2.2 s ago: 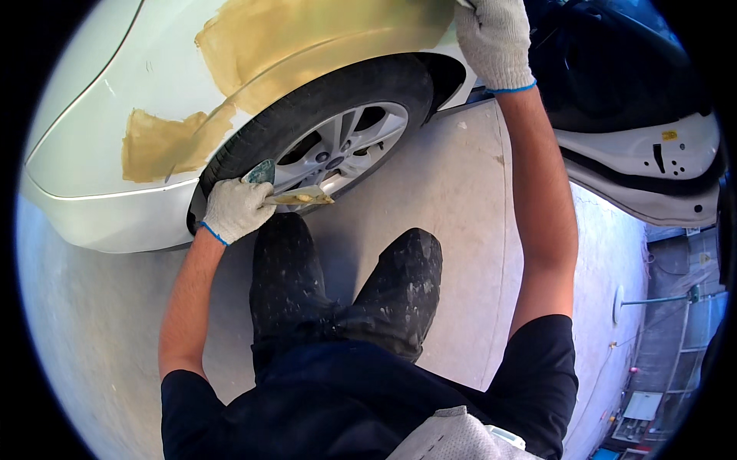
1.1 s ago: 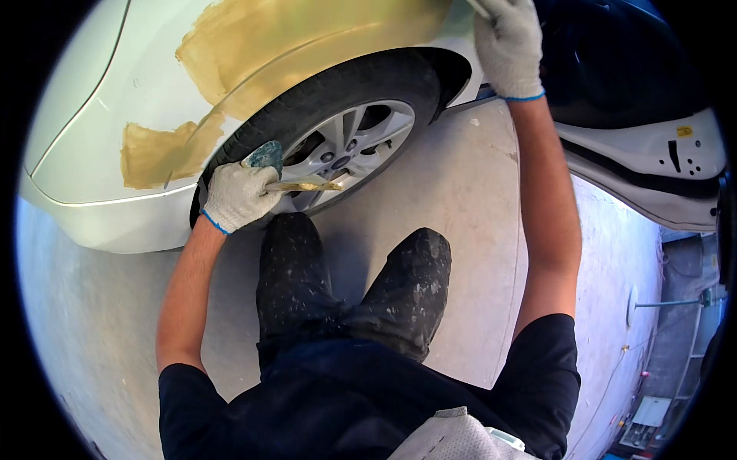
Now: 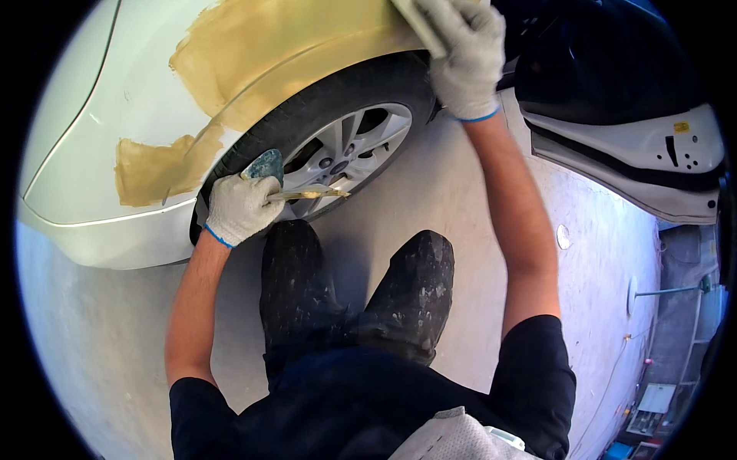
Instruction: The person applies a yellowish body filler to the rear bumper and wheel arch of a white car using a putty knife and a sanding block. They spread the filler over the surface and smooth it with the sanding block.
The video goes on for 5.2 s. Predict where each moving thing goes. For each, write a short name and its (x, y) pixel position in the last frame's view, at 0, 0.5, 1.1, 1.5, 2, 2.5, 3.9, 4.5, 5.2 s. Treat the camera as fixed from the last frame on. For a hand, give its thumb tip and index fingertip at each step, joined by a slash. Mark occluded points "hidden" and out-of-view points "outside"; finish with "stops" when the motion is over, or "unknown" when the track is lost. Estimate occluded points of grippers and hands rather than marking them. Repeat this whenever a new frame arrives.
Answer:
putty knife and teal scraper bunch: (290, 190) (287, 183) (286, 186) (284, 186) (279, 191) (278, 192) (273, 187) (275, 195) (270, 188)
flat beige filler spreader: (419, 24) (440, 22) (354, 93) (500, 29) (457, 50) (413, 76) (488, 29) (467, 31) (469, 38)
right hand: (438, 34)/(418, 2) (456, 38)/(439, 8) (390, 93)/(367, 66) (491, 32)/(496, 5) (478, 14)/outside (428, 81)/(425, 59) (482, 44)/(495, 17) (466, 36)/(472, 7) (481, 52)/(490, 35)

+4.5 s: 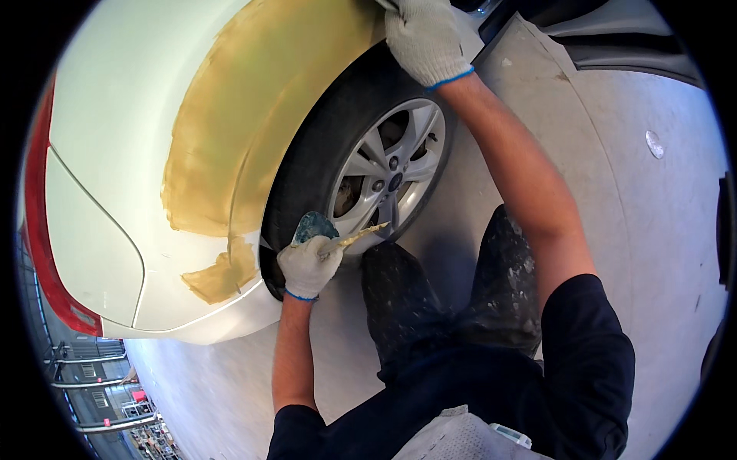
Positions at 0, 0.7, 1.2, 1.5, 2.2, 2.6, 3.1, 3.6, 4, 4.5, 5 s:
flat beige filler spreader: (387, 5) (400, 7) (408, 9) (375, 71) (386, 60) (392, 54) (397, 47) (401, 39) (411, 40) (420, 42) hidden
right hand: (393, 9)/outside (428, 8)/outside (402, 7)/outside (387, 67)/(366, 53) unknown

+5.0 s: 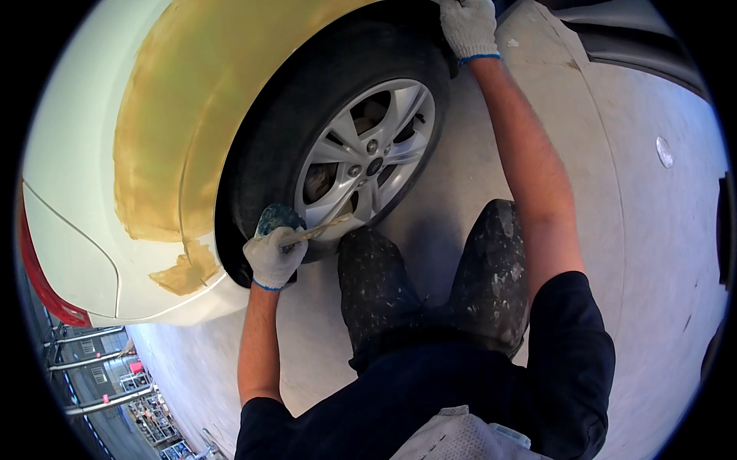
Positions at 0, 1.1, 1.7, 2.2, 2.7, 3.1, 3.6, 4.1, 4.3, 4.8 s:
putty knife and teal scraper bunch: (301, 232) (306, 226) (308, 224) (310, 221) (310, 218) (312, 219) (311, 219) (309, 217) (312, 215) (321, 209)
flat beige filler spreader: hidden outside outside outside outside outside outside outside outside (271, 56)
left hand: (302, 230)/(293, 235) (306, 232)/(298, 235) (309, 230)/(299, 231) (311, 230)/(300, 227) (311, 227)/(300, 227) (311, 227)/(300, 227) (309, 228)/(297, 226) (311, 227)/(299, 224) (311, 227)/(301, 222) (314, 225)/(308, 216)
right hand: outside outside outside outside outside outside outside (408, 1)/outside (385, 8)/outside (300, 59)/(264, 27)

